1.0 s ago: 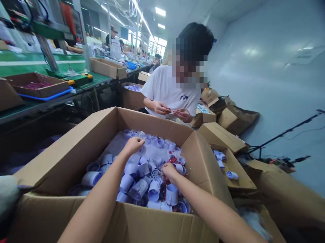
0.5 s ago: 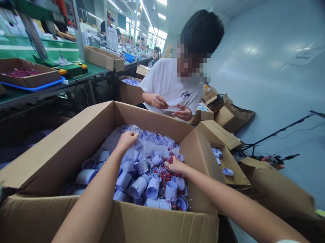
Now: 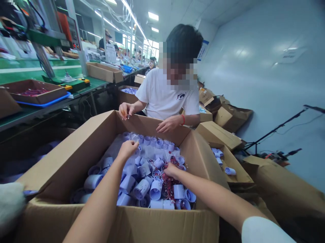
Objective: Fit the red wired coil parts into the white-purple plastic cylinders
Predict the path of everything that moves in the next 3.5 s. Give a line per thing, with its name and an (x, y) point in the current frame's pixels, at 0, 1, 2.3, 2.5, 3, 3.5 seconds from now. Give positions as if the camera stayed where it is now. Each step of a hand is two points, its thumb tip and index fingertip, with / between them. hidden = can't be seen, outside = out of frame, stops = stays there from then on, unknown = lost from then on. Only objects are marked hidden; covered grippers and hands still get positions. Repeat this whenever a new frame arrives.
clear plastic liner sheet: (136, 150) (125, 145) (133, 145) (134, 145) stops
left hand: (138, 143)/(134, 150) (124, 137)/(123, 144) unknown
right hand: (158, 170)/(158, 168) (171, 192)/(167, 186) (145, 196)/(139, 201) (136, 183)/(129, 186) (159, 209)/(157, 208) (166, 199)/(165, 199)

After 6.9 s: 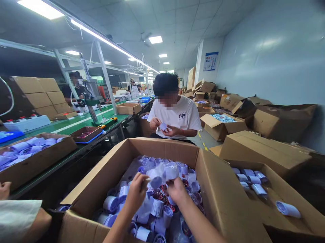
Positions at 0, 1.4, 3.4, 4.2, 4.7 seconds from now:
clear plastic liner sheet: (150, 186) (148, 195) (138, 204) (149, 200) (151, 198)
left hand: (146, 180)/(149, 181) (152, 184)/(153, 185) (136, 181)/(138, 184) (147, 185)/(148, 180) (150, 187)/(152, 193)
right hand: (166, 171)/(168, 174) (157, 180)/(155, 174) unknown

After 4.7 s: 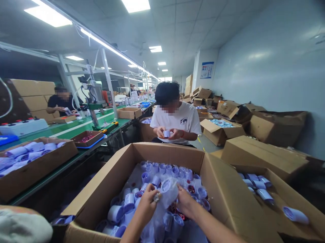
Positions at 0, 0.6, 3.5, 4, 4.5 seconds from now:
clear plastic liner sheet: (160, 206) (157, 207) (153, 199) (161, 202) (156, 201)
left hand: (159, 194)/(161, 201) (161, 193)/(160, 188) (149, 188)/(141, 193) (158, 198)/(158, 185) (150, 191)/(153, 194)
right hand: (169, 189)/(167, 187) (172, 185)/(171, 181) (175, 179)/(175, 181) (176, 181)/(175, 181) (178, 182)/(180, 181)

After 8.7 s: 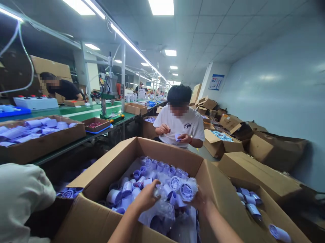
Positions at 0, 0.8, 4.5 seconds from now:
clear plastic liner sheet: (164, 199) (151, 194) (156, 201)
left hand: (158, 198)/(161, 185) (148, 171)/(146, 176) (159, 195)/(160, 186)
right hand: (184, 185)/(181, 191) (170, 184)/(168, 183) (170, 183)/(168, 185)

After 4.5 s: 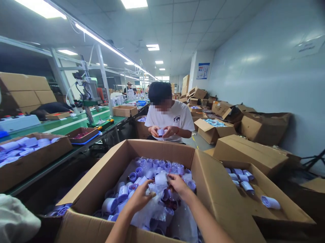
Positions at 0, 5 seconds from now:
left hand: (153, 193)/(155, 183) (151, 186)/(151, 185)

